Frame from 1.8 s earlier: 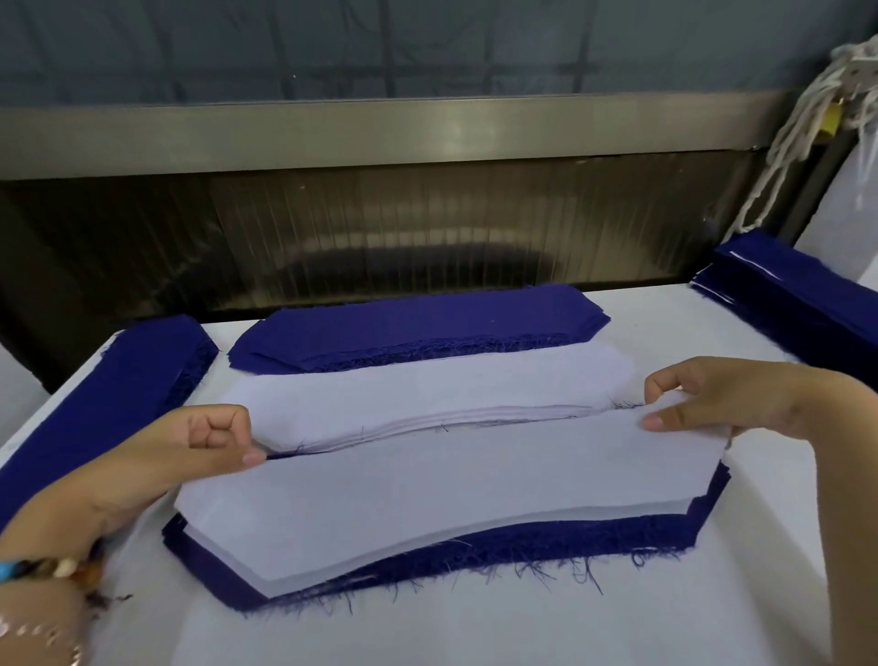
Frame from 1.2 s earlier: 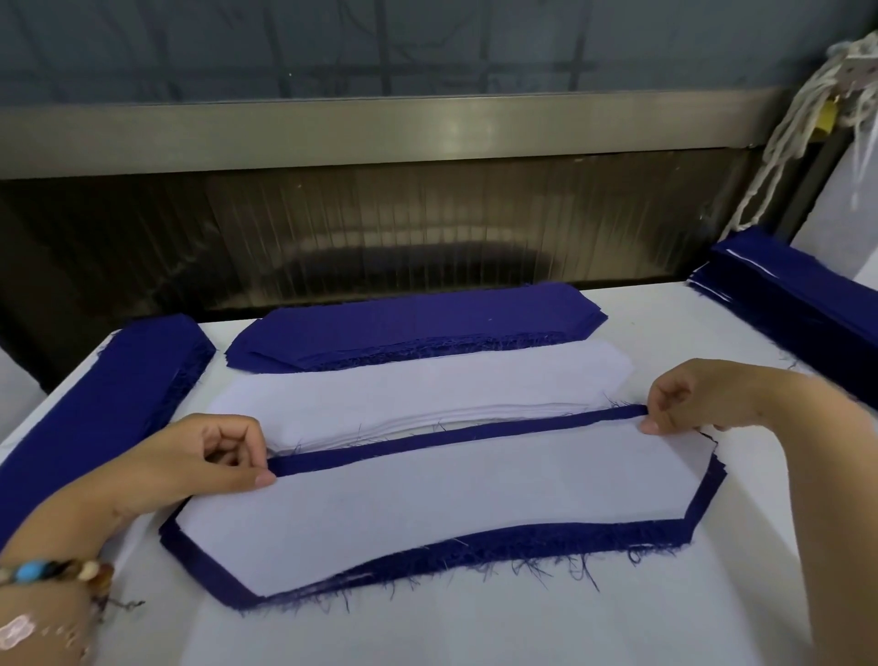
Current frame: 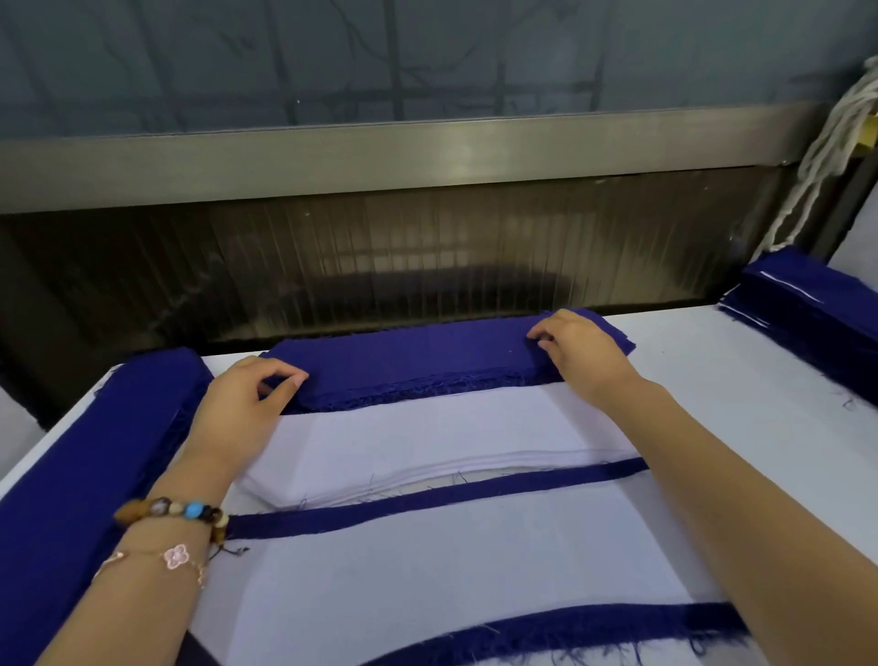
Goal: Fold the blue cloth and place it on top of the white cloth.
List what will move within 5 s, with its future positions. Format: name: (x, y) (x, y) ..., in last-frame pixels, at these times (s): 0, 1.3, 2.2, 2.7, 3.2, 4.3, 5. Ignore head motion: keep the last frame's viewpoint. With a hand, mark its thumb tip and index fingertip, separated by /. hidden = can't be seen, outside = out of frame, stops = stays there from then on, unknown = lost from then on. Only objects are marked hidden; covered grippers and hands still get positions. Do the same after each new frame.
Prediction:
blue cloth piece: (432, 353) (413, 349) (417, 348) (413, 348) (412, 353) (439, 345) (467, 340)
left hand: (296, 377)/(308, 372) (271, 363)/(249, 328) (254, 357)/(249, 353) (250, 359)/(248, 353) (269, 374)/(262, 356) (416, 344)/(424, 280) (332, 338)/(332, 331)
right hand: (544, 335)/(532, 326) (527, 338)/(513, 328) (511, 324)/(519, 318) (523, 326)/(514, 319) (505, 329)/(504, 321) (504, 340)/(466, 297) (594, 313)/(604, 321)

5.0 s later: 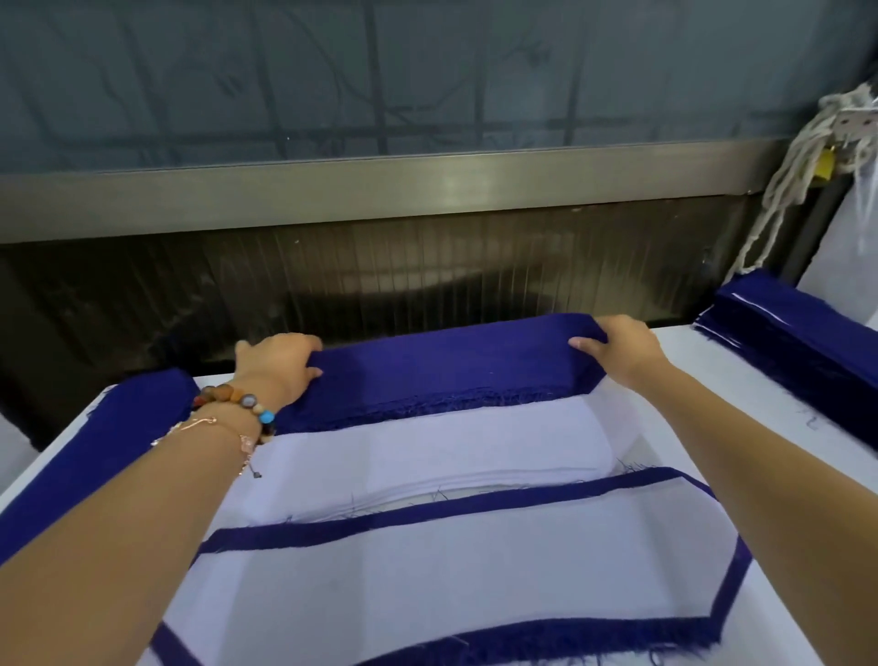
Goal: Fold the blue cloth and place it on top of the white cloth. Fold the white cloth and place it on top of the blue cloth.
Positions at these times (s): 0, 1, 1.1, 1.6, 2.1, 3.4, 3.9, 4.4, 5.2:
blue cloth piece: (450, 361) (454, 535) (455, 549) (453, 563) (447, 561) (451, 574) stops
left hand: (320, 360)/(320, 353) (227, 525)/(197, 553) (229, 537)/(193, 572) (184, 541)/(177, 529) (194, 558)/(183, 545) (239, 524)/(282, 562) (402, 367)/(411, 354) (413, 354)/(406, 349) (422, 362)/(414, 360)
right hand: (572, 334)/(582, 343) (678, 483)/(681, 501) (690, 494)/(690, 513) (717, 498)/(704, 476) (713, 515)/(698, 489) (658, 460)/(632, 476) (467, 357)/(450, 349) (443, 352)/(450, 346) (442, 355)/(442, 355)

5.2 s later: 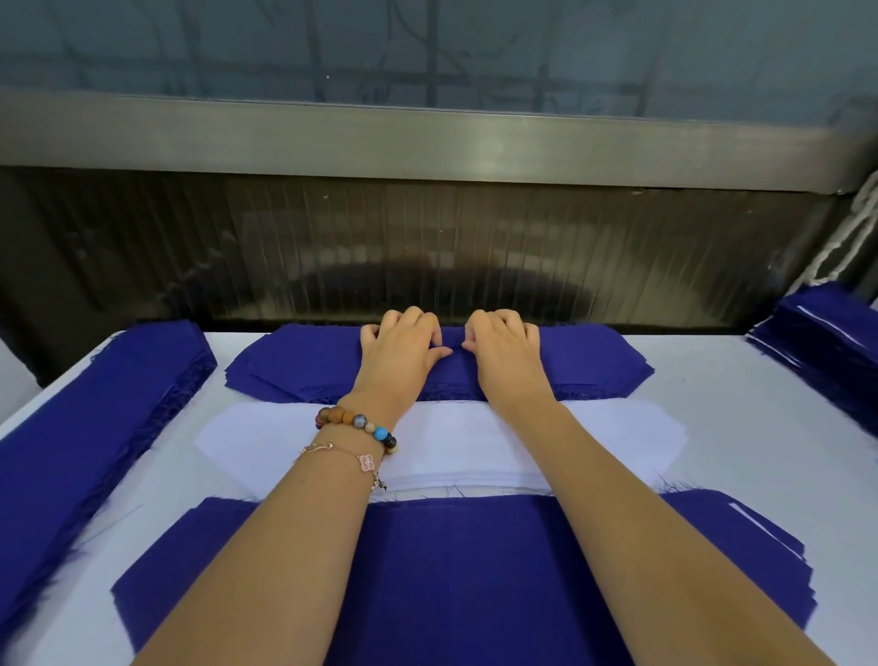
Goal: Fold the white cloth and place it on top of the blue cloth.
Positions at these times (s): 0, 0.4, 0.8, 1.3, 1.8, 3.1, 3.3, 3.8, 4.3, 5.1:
blue cloth piece: (450, 358) (450, 359) (449, 358) (461, 349) (460, 332) (472, 578) (469, 576) (468, 592) stops
left hand: (447, 342)/(438, 339) (442, 336)/(442, 326) (440, 329)/(440, 320) (342, 336)/(329, 323) (260, 305)/(247, 303) (209, 519)/(203, 481) (211, 525)/(202, 490) (199, 508)/(223, 470) (372, 451)/(348, 480) (452, 406)/(440, 399)
right hand: (468, 337)/(469, 338) (461, 334)/(466, 328) (455, 339)/(465, 326) (590, 342)/(591, 329) (647, 322)/(653, 323) (721, 518)/(736, 511) (722, 528)/(734, 491) (721, 516)/(691, 466) (601, 459)/(605, 464) (474, 411)/(477, 403)

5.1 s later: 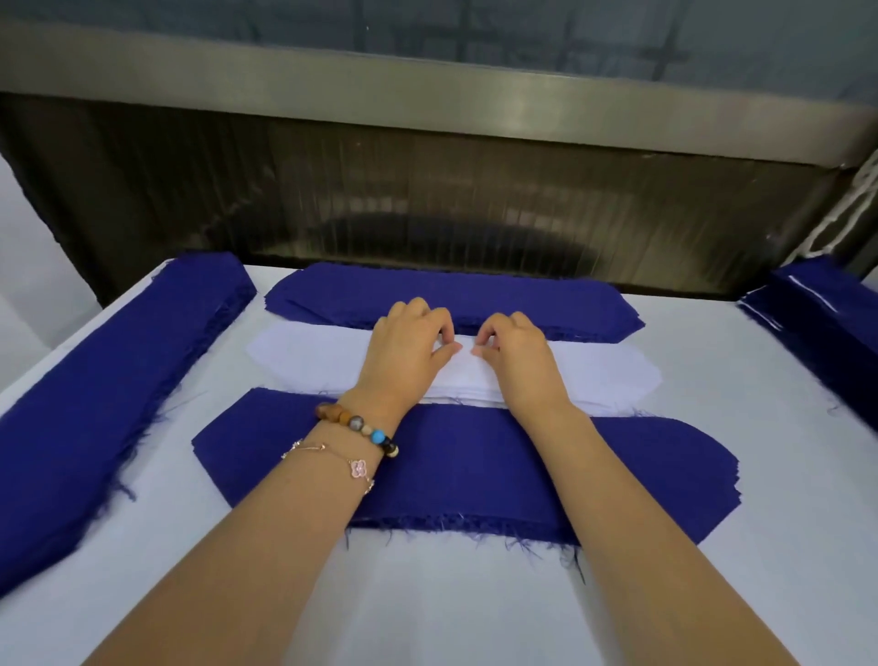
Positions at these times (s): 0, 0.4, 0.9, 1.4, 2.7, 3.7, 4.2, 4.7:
white cloth piece: (460, 368) (460, 367) (461, 367) (466, 367) (472, 366) (464, 433) (462, 446) (462, 447)
left hand: (459, 336)/(450, 330) (460, 336)/(457, 319) (458, 339)/(453, 338) (463, 340)/(453, 343) (395, 340)/(365, 342) (272, 388)/(253, 403) (271, 400)/(249, 412) (256, 409)/(251, 390)
right hand: (478, 344)/(482, 337) (479, 342)/(485, 333) (485, 342)/(487, 336) (484, 340)/(491, 338) (567, 349)/(589, 344) (698, 416)/(688, 428) (688, 422)/(694, 442) (680, 428)/(697, 416)

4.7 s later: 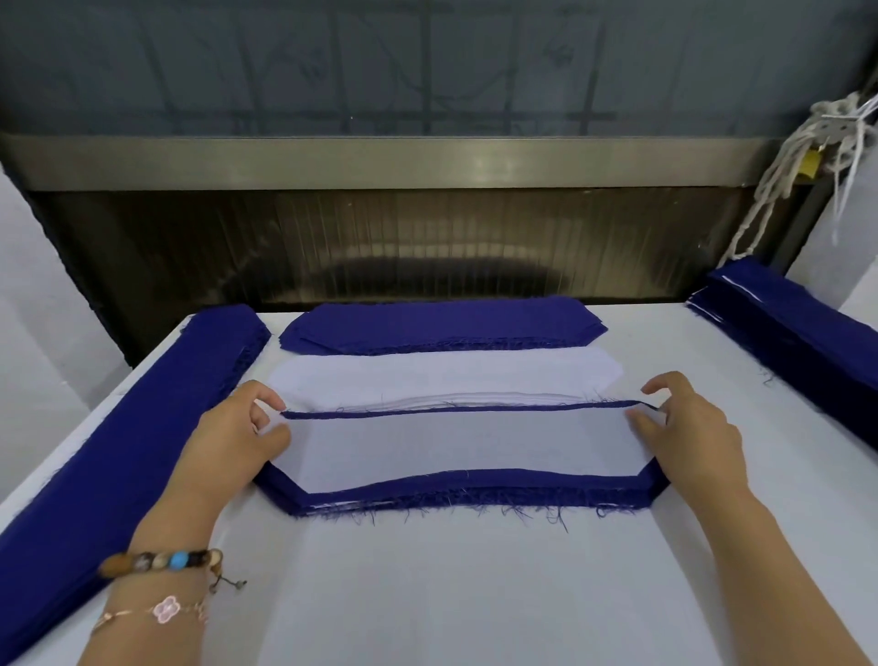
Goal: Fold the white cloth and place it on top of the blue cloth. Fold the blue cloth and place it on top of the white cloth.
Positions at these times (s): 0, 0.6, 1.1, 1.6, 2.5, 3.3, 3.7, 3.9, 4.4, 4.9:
white cloth piece: (446, 373) (446, 373) (446, 373) (463, 373) (463, 372) (468, 373) (449, 375) (449, 370) (464, 441) (460, 442)
left hand: (285, 429)/(281, 412) (305, 407)/(332, 413) (454, 358)/(454, 351) (462, 357)/(456, 355) (460, 362)/(463, 354) (375, 360)/(358, 361) (326, 362)/(297, 358) (317, 336)/(297, 338) (303, 409)/(284, 424) (287, 421)/(281, 399)
right hand: (636, 407)/(648, 395) (596, 391)/(602, 407) (481, 360)/(478, 347) (480, 362)/(480, 350) (460, 361)/(469, 346) (572, 356)/(596, 351) (571, 357)/(576, 349) (585, 343)/(587, 326) (625, 398)/(626, 381) (646, 415)/(628, 387)

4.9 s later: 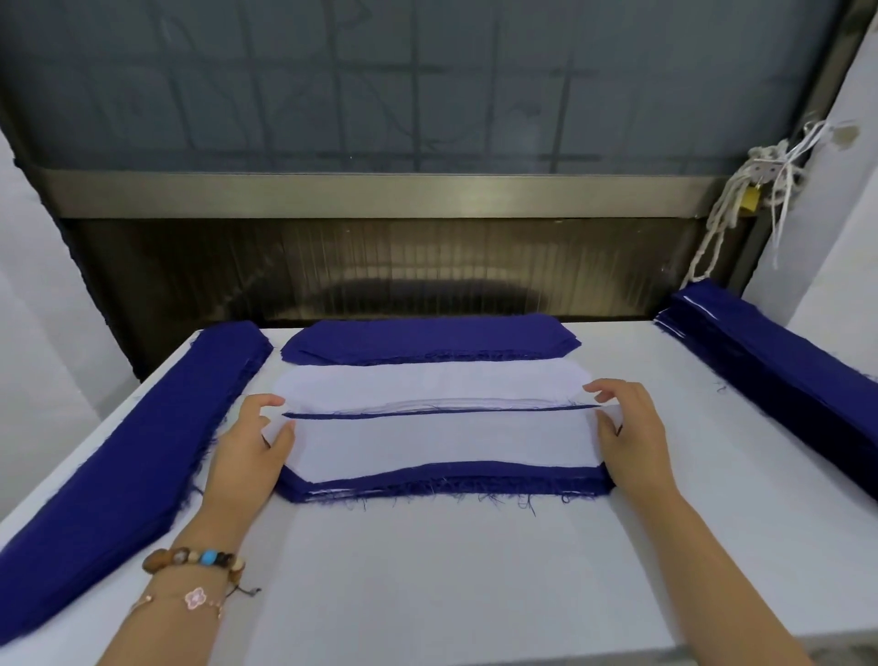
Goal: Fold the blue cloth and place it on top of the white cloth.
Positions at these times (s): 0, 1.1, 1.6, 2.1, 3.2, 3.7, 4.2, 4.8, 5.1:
left hand: (288, 422)/(283, 402) (281, 430)/(288, 427) (277, 425)/(282, 410) (307, 441)/(332, 444) (422, 324)/(420, 322) (430, 326)/(423, 328) (432, 325)/(425, 310) (391, 321)/(387, 319) (336, 323)/(332, 321)
right hand: (608, 416)/(590, 391) (610, 419)/(594, 403) (629, 425)/(596, 406) (601, 427)/(567, 435) (445, 330)/(450, 325) (446, 331)/(447, 328) (449, 332)/(450, 315) (495, 321)/(496, 313) (533, 322)/(537, 313)

